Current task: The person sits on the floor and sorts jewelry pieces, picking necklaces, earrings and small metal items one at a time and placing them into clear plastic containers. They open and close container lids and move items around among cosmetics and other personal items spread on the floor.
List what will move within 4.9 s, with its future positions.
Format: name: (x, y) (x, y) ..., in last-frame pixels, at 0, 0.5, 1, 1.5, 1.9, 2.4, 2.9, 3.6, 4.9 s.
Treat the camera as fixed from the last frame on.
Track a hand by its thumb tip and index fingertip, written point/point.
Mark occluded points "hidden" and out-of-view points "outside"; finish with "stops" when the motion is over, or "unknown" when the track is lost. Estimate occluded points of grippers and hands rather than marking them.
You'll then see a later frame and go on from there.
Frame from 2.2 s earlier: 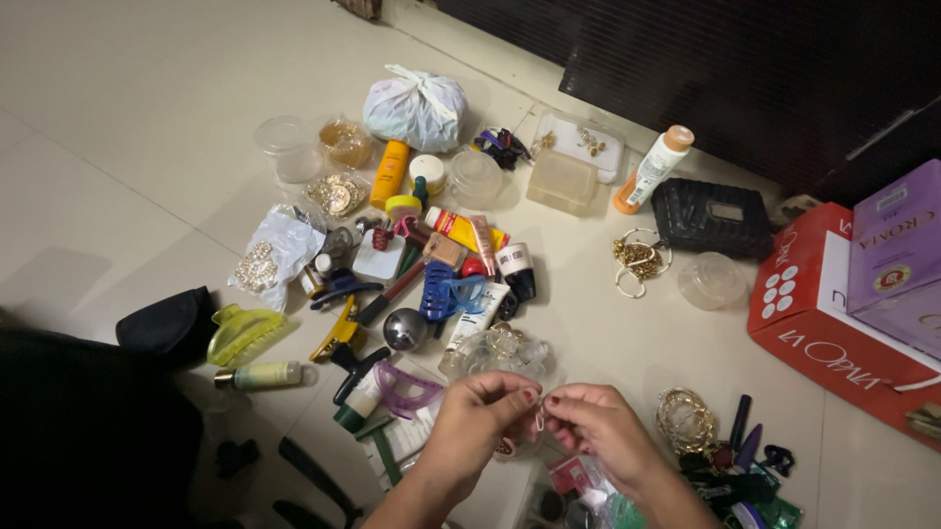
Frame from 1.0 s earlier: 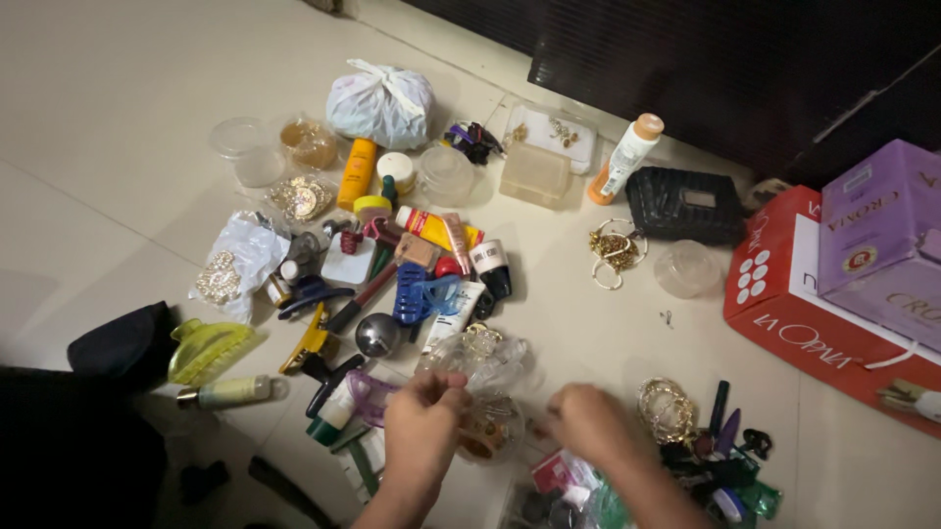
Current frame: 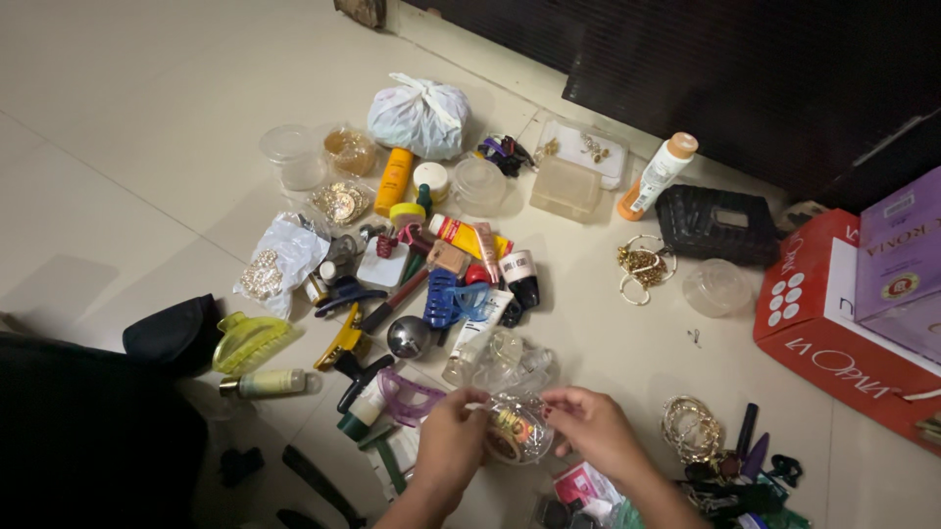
clear round lidded tub of jewelry: (516, 429) (535, 422) (532, 423) (521, 408) (512, 401) (509, 403) (531, 407) outside hidden
left hand: (485, 411)/(489, 400) (501, 399)/(516, 383) (450, 354)/(501, 366) (507, 402)/(503, 367) (502, 398)/(498, 363) (498, 398)/(494, 369) (523, 412)/(507, 373) outside/(181, 512) outside
right hand: (548, 414)/(540, 398) (539, 416)/(547, 383) (540, 412)/(542, 381) (551, 414)/(539, 373) (537, 431)/(534, 363) (533, 436)/(540, 369) (566, 387)/(553, 363) (411, 436)/(384, 414) outside

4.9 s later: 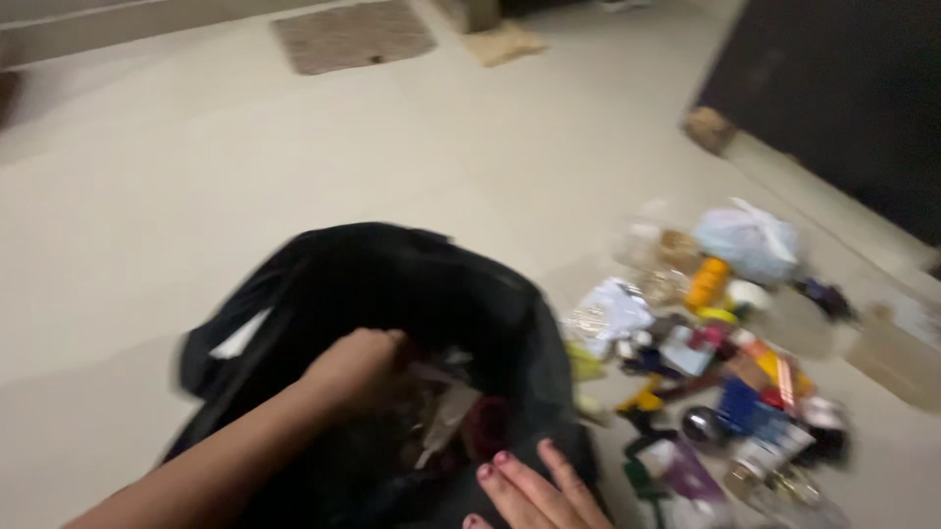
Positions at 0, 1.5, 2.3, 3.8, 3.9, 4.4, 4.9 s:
left hand: (408, 388)/(396, 362) outside/(785, 502) outside/(803, 482) outside outside outside outside/(807, 513)
right hand: (482, 520)/(488, 492) outside outside outside/(936, 525) outside/(927, 520) (926, 528)/(883, 511) (912, 527)/(873, 511)

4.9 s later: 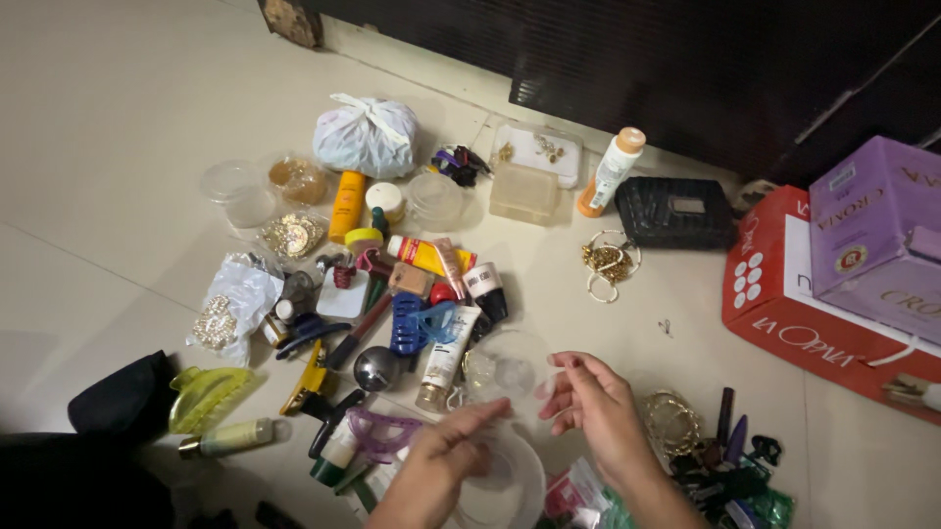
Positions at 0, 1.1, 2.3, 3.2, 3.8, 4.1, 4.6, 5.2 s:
small clear tub with hinged lid: (497, 467) (454, 424) (426, 413) (430, 417) (435, 416) (438, 417) (454, 418) (539, 404)
bunch of gold bangles: (670, 422) (647, 402) (612, 396) (612, 397) (613, 398) (612, 395) (600, 414) hidden
left hand: (478, 456)/(503, 407) (425, 391)/(439, 353) (392, 380)/(407, 346) (397, 379)/(413, 347) (400, 378)/(416, 348) (403, 378)/(419, 350) (413, 386)/(433, 354) (478, 430)/(481, 391)
right hand: (573, 364)/(552, 363) (625, 429)/(648, 419) (589, 425)/(613, 421) (597, 422)/(607, 415) (601, 434)/(618, 426) (595, 429)/(610, 421) (582, 388)/(600, 380) (573, 388)/(573, 374)

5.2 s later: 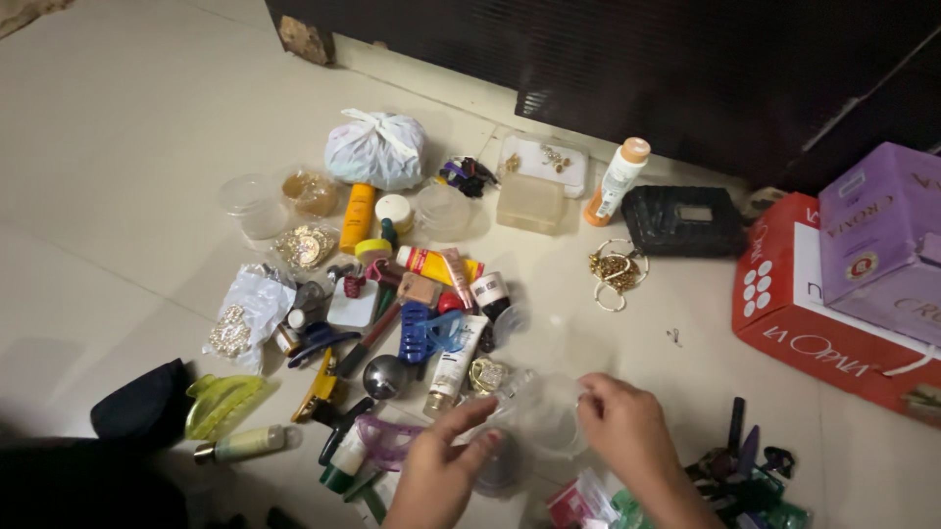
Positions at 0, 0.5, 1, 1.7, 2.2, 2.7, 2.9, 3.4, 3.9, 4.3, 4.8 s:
small clear tub with hinged lid: (553, 413) (573, 408) hidden hidden (554, 396) stops
larger clear tub with hinged lid: (443, 212) (443, 212) (405, 195) (426, 364) (463, 428) (492, 448) (492, 450) (499, 437) (464, 429) (473, 431) (482, 442)
left hand: (492, 438)/(494, 399) (464, 405)/(466, 387) (475, 390)/(467, 382) (425, 367)/(450, 330) (443, 461)/(477, 369) (433, 469)/(493, 387) (436, 470)/(491, 383) (457, 462)/(489, 377) (435, 398)/(464, 380) (452, 388)/(468, 384) (470, 400)/(489, 400)
right hand: (587, 398)/(586, 384) (594, 396)/(608, 385) (437, 234)/(439, 179) (492, 423)/(489, 323) (600, 359)/(590, 343) (572, 344)/(563, 336) (565, 347)/(558, 340) (566, 355)/(563, 341) (472, 478)/(454, 456) (472, 454)/(487, 424) (488, 501)/(507, 504)

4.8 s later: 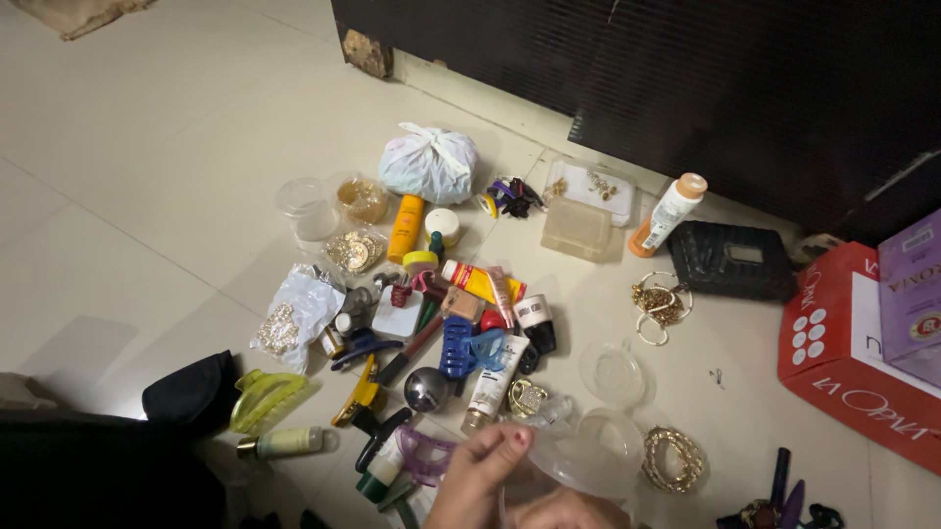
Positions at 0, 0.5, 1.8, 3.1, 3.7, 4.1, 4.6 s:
larger clear tub with hinged lid: (537, 485) (541, 480) (531, 489) (509, 475) (503, 457) (504, 453) (506, 447)
white pearl bracelet: (651, 329) (651, 329) (651, 329) (651, 329) (651, 329) (644, 326) (638, 360)
left hand: (517, 433)/(533, 434) (530, 432)/(542, 455) (517, 435)/(543, 433) (488, 403)/(524, 421) (464, 389)/(502, 400) (465, 390)/(504, 405) (467, 382)/(505, 398)
right hand: outside (533, 524)/(537, 518) (537, 495)/(522, 449) (532, 519)/(510, 453) (578, 456)/(570, 407) (663, 357)/(646, 319) (632, 351)/(660, 331)

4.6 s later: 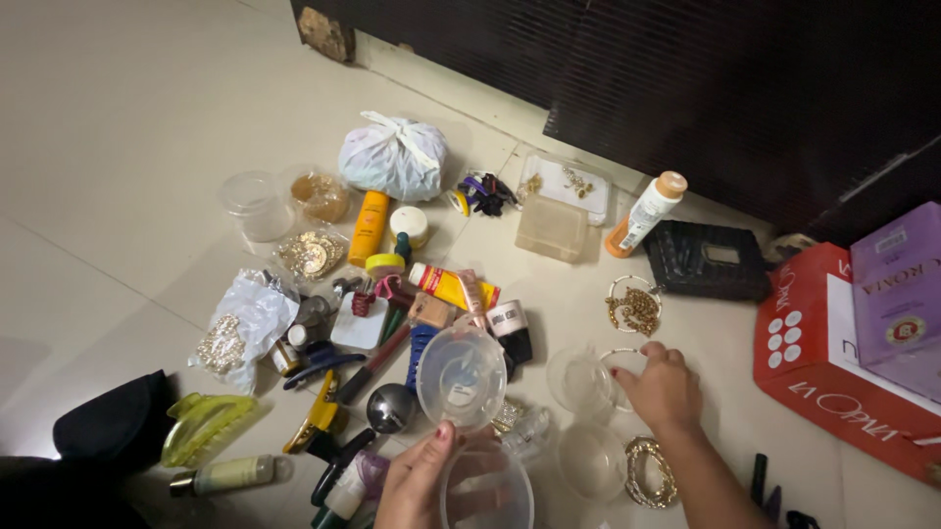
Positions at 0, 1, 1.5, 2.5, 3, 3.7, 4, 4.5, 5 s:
larger clear tub with hinged lid: (485, 489) (516, 517) outside outside (508, 497) (516, 504) (522, 519) outside (512, 525)
white pearl bracelet: (623, 376) (656, 459) outside outside (493, 496) (496, 513) outside outside outside
white pearl bracelet with gold clasp: (634, 298) (634, 298) (634, 298) (634, 298) (632, 302) (689, 348) (710, 384) (604, 499) (558, 491)
left hand: (440, 417)/(484, 429) (467, 438)/(514, 447) (465, 447)/(526, 457) (453, 444)/(515, 456) (452, 434)/(507, 437) (462, 426)/(515, 449) (468, 440)/(522, 454) (472, 445)/(527, 458) (463, 443)/(517, 452)
right hand: (618, 367)/(646, 345) (737, 458)/(722, 429) (578, 506)/(569, 481) (599, 511)/(594, 472) (634, 348)/(630, 336) (727, 346)/(719, 339) (774, 397)/(757, 377) (698, 493)/(673, 466) (602, 481)/(604, 465)

